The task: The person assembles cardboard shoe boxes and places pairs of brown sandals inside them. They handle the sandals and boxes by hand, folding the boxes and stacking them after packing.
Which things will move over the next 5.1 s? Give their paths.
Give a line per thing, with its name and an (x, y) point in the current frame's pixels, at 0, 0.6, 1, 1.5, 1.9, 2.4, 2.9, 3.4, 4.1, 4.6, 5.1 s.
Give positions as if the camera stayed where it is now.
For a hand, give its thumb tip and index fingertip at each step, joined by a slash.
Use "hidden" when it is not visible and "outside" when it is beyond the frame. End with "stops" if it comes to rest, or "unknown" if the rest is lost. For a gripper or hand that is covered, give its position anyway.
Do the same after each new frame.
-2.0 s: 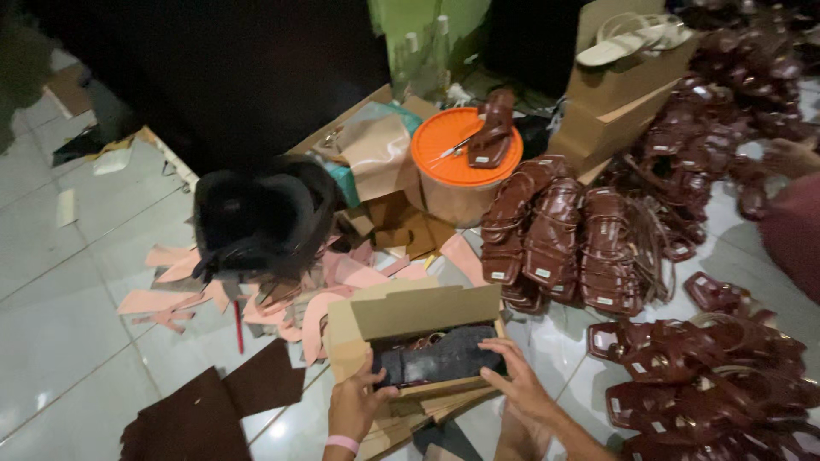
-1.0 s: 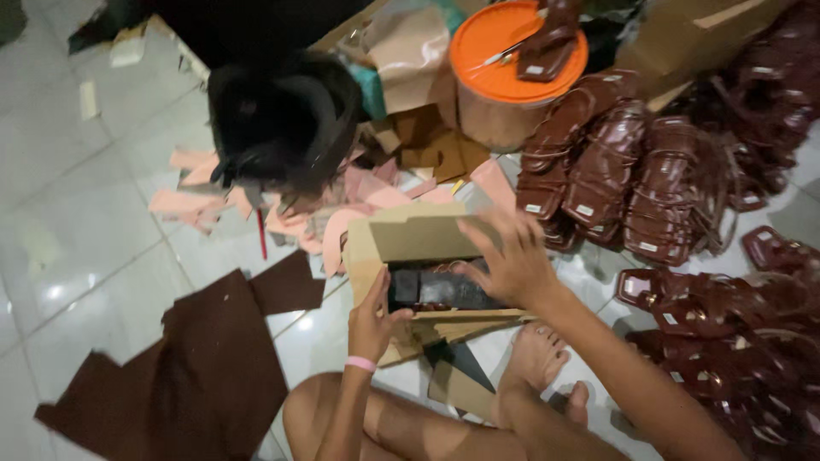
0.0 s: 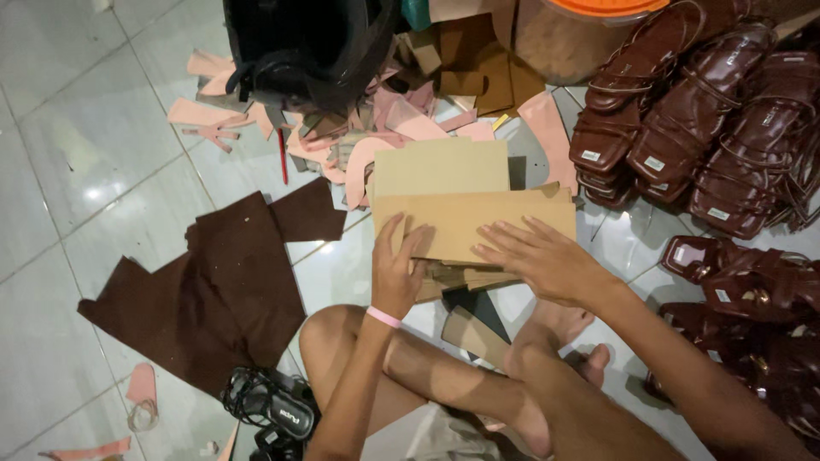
cardboard shoe box: (471, 228) (465, 233) (464, 234) (463, 234) (478, 232) (479, 224) (480, 227) (486, 244) (471, 227) (393, 230) (240, 258)
dark brown fabric sheet: (211, 295) (211, 295) (211, 295) (211, 295) (161, 292) (153, 281) (8, 315) (100, 115) (169, 169) stops
left hand: (425, 258)/(423, 227) (431, 280)/(452, 258) (430, 288)/(446, 257) (425, 272)/(432, 258) (281, 275)/(205, 293) (191, 300)/(184, 305) outside outside (231, 395)/(211, 403) (367, 279)/(339, 270) (229, 268)/(240, 263)
right hand: (529, 267)/(475, 247) (510, 277)/(480, 245) (516, 283)/(487, 250) (519, 269)/(485, 248) (512, 278)/(485, 249) (513, 271)/(487, 244) (511, 273)/(489, 245) (517, 281)/(496, 258) (517, 259)/(512, 191) (442, 278)/(436, 198) (435, 311)/(412, 272)

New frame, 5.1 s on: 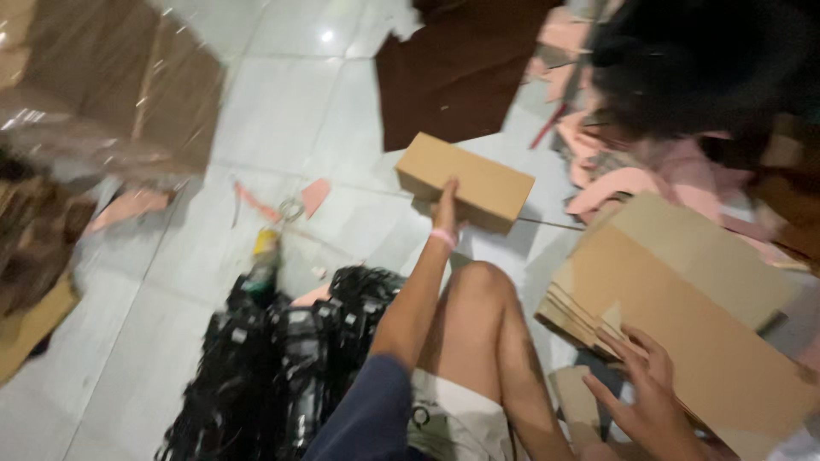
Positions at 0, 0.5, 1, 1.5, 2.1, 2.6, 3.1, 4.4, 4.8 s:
small bottle with green cap: (264, 262) (288, 236) (254, 227) (274, 264) hidden hidden hidden hidden hidden
cardboard shoe box: (679, 333) (679, 333) (679, 333) (679, 333) (702, 354) (744, 363) (723, 347) (729, 363) (692, 339)
left hand: (456, 184)/(454, 185) (308, 260)/(290, 257) (234, 232)/(225, 220) (253, 250)/(240, 239) (600, 290)/(634, 311) (582, 337)/(624, 310) (603, 331)/(626, 308) (633, 334)/(634, 319) (571, 232)/(591, 240)
right hand: (592, 382)/(609, 337) (590, 402)/(590, 377) (589, 407)/(590, 381) (595, 417)/(594, 390) (611, 420)/(611, 395) (698, 440)/(733, 442) (696, 382)/(716, 374) (733, 404)/(798, 385) (735, 452)/outside

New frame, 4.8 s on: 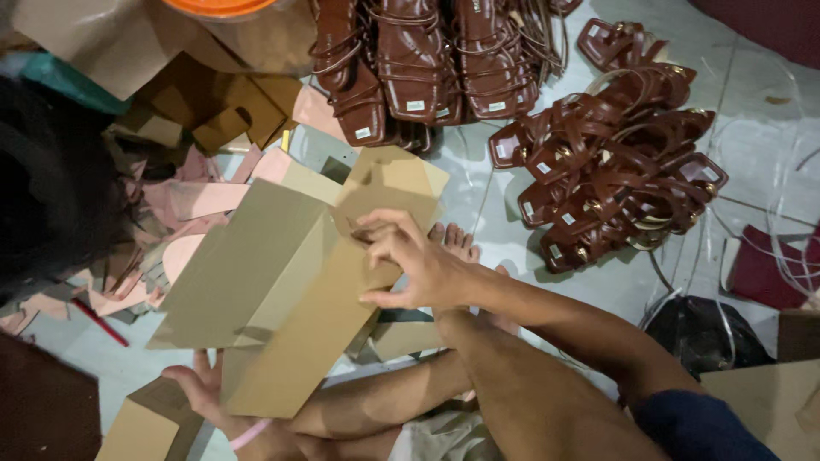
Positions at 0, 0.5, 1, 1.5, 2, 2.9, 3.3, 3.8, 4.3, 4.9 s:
cardboard shoe box: (282, 295) (284, 285) (258, 247) (257, 252) (257, 252) (257, 252) (257, 252) (261, 257) (272, 256) (272, 256)
brown sandal with gold ornament: (612, 125) (612, 125) (612, 125) (612, 125) (595, 152) (653, 291) (650, 284) stops
brown sandal with gold ornament: (538, 138) (538, 138) (538, 138) (538, 138) (538, 138) (538, 138) (552, 139) (526, 160) (343, 257) (337, 204)
brown sandal with gold ornament: hidden hidden hidden hidden hidden (597, 121) (592, 126) (550, 157) (444, 170) (451, 180)
left hand: (166, 385)/(201, 336) (213, 352)/(219, 340) (441, 300)/(433, 295) (506, 275)/(485, 286) (493, 277)/(484, 272) (492, 275)/(485, 286) (418, 298)/(395, 276) (303, 314)/(292, 298) (417, 312)/(377, 257) (391, 285)/(368, 235)
right hand: (369, 294)/(374, 264) (393, 276)/(365, 267) (354, 251)/(345, 228) (446, 251)/(448, 233) (447, 253)/(447, 240) (645, 293)/(665, 266) (559, 172)/(551, 100) (549, 181)/(537, 134) (435, 246)/(410, 248) (458, 273)/(450, 225)

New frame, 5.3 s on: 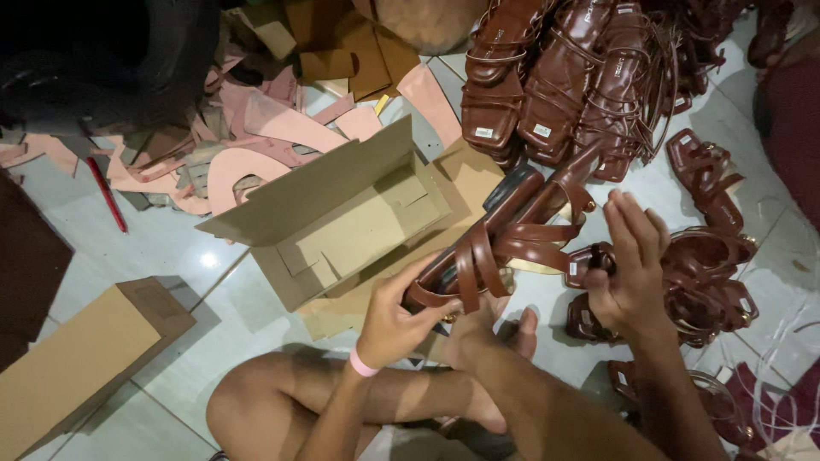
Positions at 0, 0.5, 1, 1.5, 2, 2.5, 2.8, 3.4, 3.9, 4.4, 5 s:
brown sandal with gold ornament: (477, 246) (479, 241) (478, 241) (460, 230) (454, 271) (462, 291) (472, 257) (418, 272) (414, 290) (416, 271) (430, 246)
brown sandal with gold ornament: (545, 218) (530, 203) (533, 241) (512, 247) (551, 210) (570, 196) (599, 197) hidden hidden hidden (454, 286)
left hand: (457, 304)/(447, 252) (441, 303)/(436, 251) (440, 321)/(434, 261) (445, 312)/(411, 267) (437, 302)/(424, 254) (429, 265)/(462, 261) (422, 267)/(423, 241) (313, 240)/(332, 227) (315, 243)/(363, 243) (349, 246)/(362, 236) (359, 273)/(354, 248)
right hand: (588, 262)/(605, 209) (528, 296)/(546, 253) (493, 324)/(495, 273) (453, 348)/(448, 288) (619, 241)/(636, 168) (553, 227)/(524, 205) (609, 214)/(583, 183) (522, 325)/(508, 319) (429, 328)/(397, 282) (481, 296)/(452, 269) (504, 248)/(509, 228)

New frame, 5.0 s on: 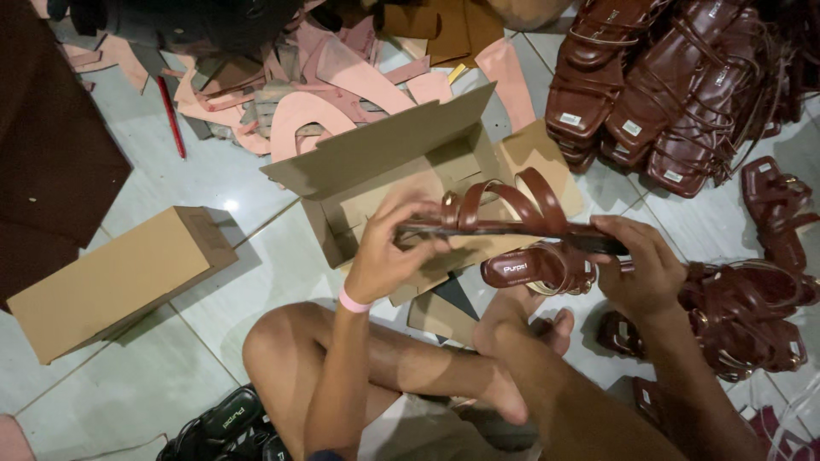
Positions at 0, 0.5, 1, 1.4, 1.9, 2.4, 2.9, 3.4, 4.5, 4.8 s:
cardboard shoe box: (397, 179) (397, 179) (397, 179) (397, 179) (397, 179) (397, 179) (397, 179) (397, 179) (408, 176) (423, 191)
brown sandal with gold ornament: (512, 224) (512, 225) (411, 192) (419, 199) stops
brown sandal with gold ornament: (545, 269) (545, 269) (545, 269) (545, 269) (564, 277) (603, 266) (575, 238) (548, 220) (457, 206) (481, 221)
left hand: (434, 238)/(434, 210) (437, 243)/(439, 205) (366, 241)/(356, 211) (370, 232)/(374, 193) (526, 297)/(531, 266) (544, 311)/(551, 293) (541, 325)/(547, 270) (500, 275)/(504, 254) (369, 244)/(361, 212) (372, 239)/(367, 216)
right hand: (586, 243)/(599, 222) (589, 243)/(596, 231) (491, 218)/(476, 203) (592, 207)/(592, 199) (583, 277)/(580, 269) (676, 239)/(645, 232) (545, 307)/(558, 267) (675, 221)/(658, 195) (495, 191)/(479, 179) (516, 208)/(499, 191)

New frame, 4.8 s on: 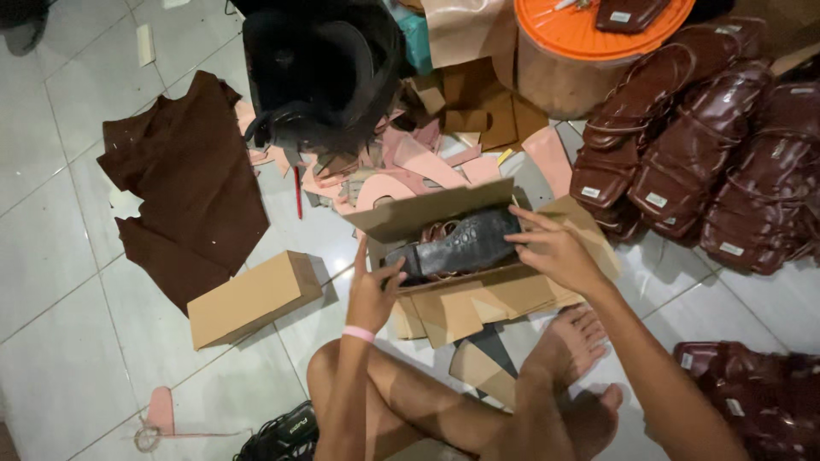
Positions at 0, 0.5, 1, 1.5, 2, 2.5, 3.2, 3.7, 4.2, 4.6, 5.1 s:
cardboard shoe box: (446, 239) (488, 261) (483, 258) (481, 262) (482, 256) (485, 269) (469, 255) (478, 262) (485, 267) (484, 269) (486, 262)
brown sandal with gold ornament: (455, 248) (491, 260) (479, 254) (470, 250) (468, 254) (468, 254) (468, 254) hidden hidden hidden hidden
left hand: (405, 276)/(401, 258) (408, 304)/(426, 281) (402, 303)/(415, 290) (427, 299)/(424, 254) (435, 301)/(402, 239) (441, 302)/(377, 250) (430, 296)/(358, 246) (444, 307)/(448, 286) (441, 310)/(457, 293) (444, 306)/(456, 293) (442, 300)/(455, 289)
right hand: (522, 251)/(507, 238) (593, 287)/(556, 263) (574, 284)/(553, 266) (557, 287)/(532, 260) (541, 288)/(541, 238) (541, 278)/(592, 222) (441, 237)/(412, 205) (531, 296)/(481, 281) (539, 310)/(488, 287) (552, 309)/(509, 285) (555, 298)/(555, 265)

